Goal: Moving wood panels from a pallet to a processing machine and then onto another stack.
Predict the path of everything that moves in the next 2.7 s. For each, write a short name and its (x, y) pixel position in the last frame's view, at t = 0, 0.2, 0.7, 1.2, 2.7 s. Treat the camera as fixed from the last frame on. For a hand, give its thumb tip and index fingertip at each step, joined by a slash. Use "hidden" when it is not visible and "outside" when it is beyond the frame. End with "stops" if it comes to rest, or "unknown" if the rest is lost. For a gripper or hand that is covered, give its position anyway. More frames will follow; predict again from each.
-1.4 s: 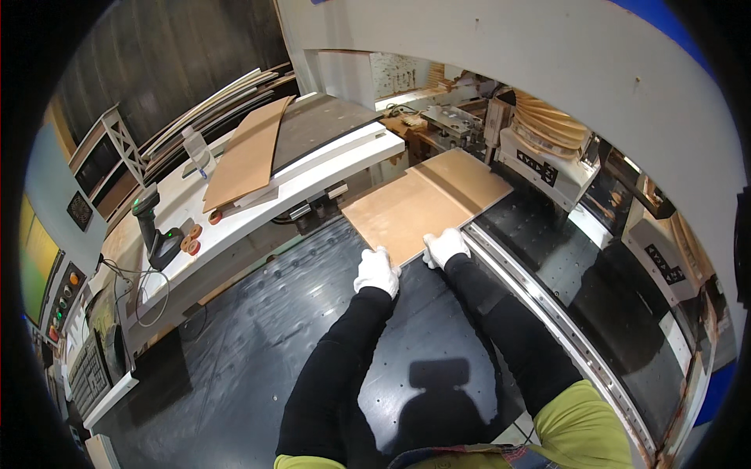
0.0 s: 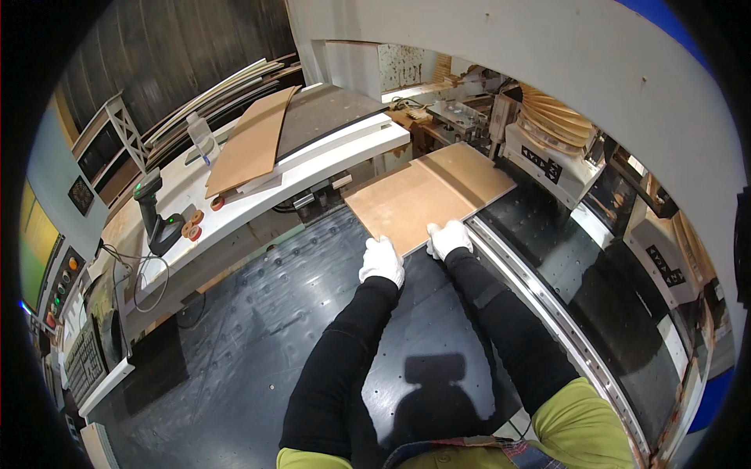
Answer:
left hand: (399, 258)/(384, 246) (393, 251)/(383, 245) (398, 353)/(383, 314) outside outside
right hand: (430, 226)/(435, 242) (431, 224)/(436, 238) (442, 322)/(448, 295) outside/(375, 455) outside

